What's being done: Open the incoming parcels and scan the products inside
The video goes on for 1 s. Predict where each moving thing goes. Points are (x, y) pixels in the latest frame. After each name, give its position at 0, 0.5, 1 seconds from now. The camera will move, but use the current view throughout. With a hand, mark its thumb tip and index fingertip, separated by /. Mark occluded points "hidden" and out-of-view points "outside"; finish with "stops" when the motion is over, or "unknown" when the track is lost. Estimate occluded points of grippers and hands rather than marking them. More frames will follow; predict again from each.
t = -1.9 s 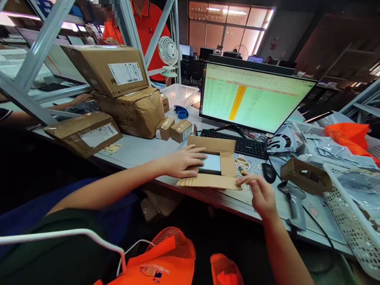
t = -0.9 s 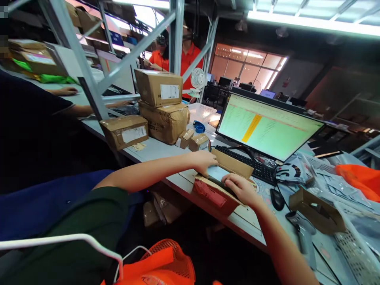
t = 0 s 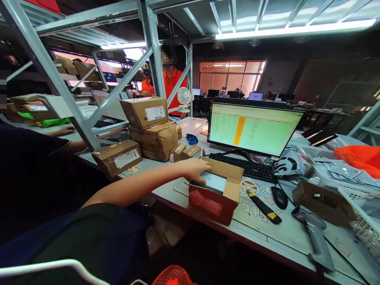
open cardboard box with red side: (215, 191) (216, 193) (219, 197)
white product box: (214, 182) (213, 184) (216, 193)
left hand: (204, 184)/(210, 172) (203, 189)/(216, 172) (209, 199)/(218, 180)

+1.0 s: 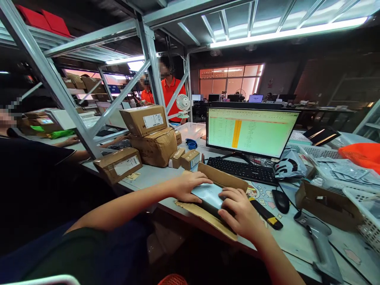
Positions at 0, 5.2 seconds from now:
white product box: (210, 197) (171, 190)
grey barcode scanner: (319, 242) (287, 232)
left hand: (204, 204)/(214, 184) (156, 204)/(150, 192)
right hand: (220, 207)/(219, 207) (259, 233)/(269, 243)

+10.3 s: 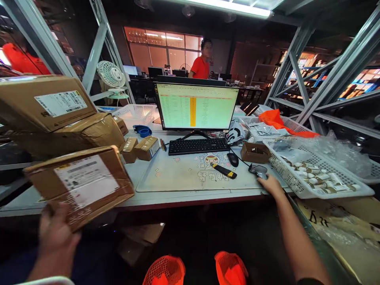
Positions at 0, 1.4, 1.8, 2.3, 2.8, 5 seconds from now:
taped cardboard parcel with red 'beauty' side: (82, 185) (114, 183) (128, 180) (128, 179) (128, 179) (171, 163)
grey barcode scanner: (259, 171) (256, 169) (254, 171) (254, 171) (254, 171) (216, 183)
left hand: (77, 194)/(68, 194) (105, 190)/(98, 176) (124, 184)/(119, 169) (125, 184)/(117, 170) (124, 183)/(118, 170) (169, 169)/(138, 153)
right hand: (258, 177)/(262, 174) (257, 171)/(259, 173) (213, 156)/(214, 153) (206, 146)/(210, 145) (207, 146)/(212, 142) (207, 197)/(211, 196)

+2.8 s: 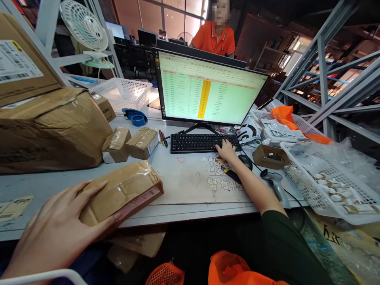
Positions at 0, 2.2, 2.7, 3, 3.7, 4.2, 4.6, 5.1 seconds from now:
taped cardboard parcel with red 'beauty' side: (121, 196) (184, 179) (137, 199) (135, 197) (135, 197) (172, 194) stops
grey barcode scanner: (275, 184) (245, 210) (274, 191) (276, 190) (279, 188) stops
black and yellow utility knife: (233, 175) (233, 175) (233, 175) (233, 175) (233, 175) (231, 189) (199, 209) (224, 185)
left hand: (115, 205)/(103, 182) (181, 186)/(137, 165) (153, 195)/(145, 158) (151, 191)/(148, 160) (160, 195)/(148, 166) (172, 215)/(188, 185) (188, 217)/(186, 186) (189, 216)/(188, 187)
right hand: (217, 145)/(222, 140) (238, 233)/(239, 227) (272, 188)/(274, 189) (259, 170)/(256, 167) (224, 155)/(228, 148) (240, 202)/(235, 189) (216, 232)/(211, 214) (233, 201)/(232, 188)

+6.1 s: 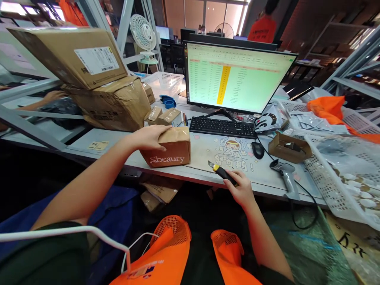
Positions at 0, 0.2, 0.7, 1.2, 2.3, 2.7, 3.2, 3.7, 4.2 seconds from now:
taped cardboard parcel with red 'beauty' side: (167, 146) (179, 153) (177, 150) (177, 149) (194, 157) (192, 157) (191, 157) (194, 161) (193, 160)
black and yellow utility knife: (222, 173) (216, 176) (204, 169) (205, 168) (210, 159) (204, 157) (251, 164) (243, 165) (243, 165)
left hand: (166, 151)/(173, 127) (169, 152)/(183, 140) (187, 167)/(186, 146) (188, 167)/(186, 146) (191, 163)/(188, 151) (195, 162)/(189, 153) (193, 162)/(188, 156) (202, 149)/(216, 137) (201, 151)/(220, 144)
right hand: (226, 179)/(225, 171) (221, 183)/(219, 173) (210, 176)/(208, 166) (211, 173)/(209, 165) (214, 166)/(214, 157) (205, 161)/(208, 155) (252, 166)/(256, 165) (220, 151)/(221, 143) (212, 155)/(216, 143)

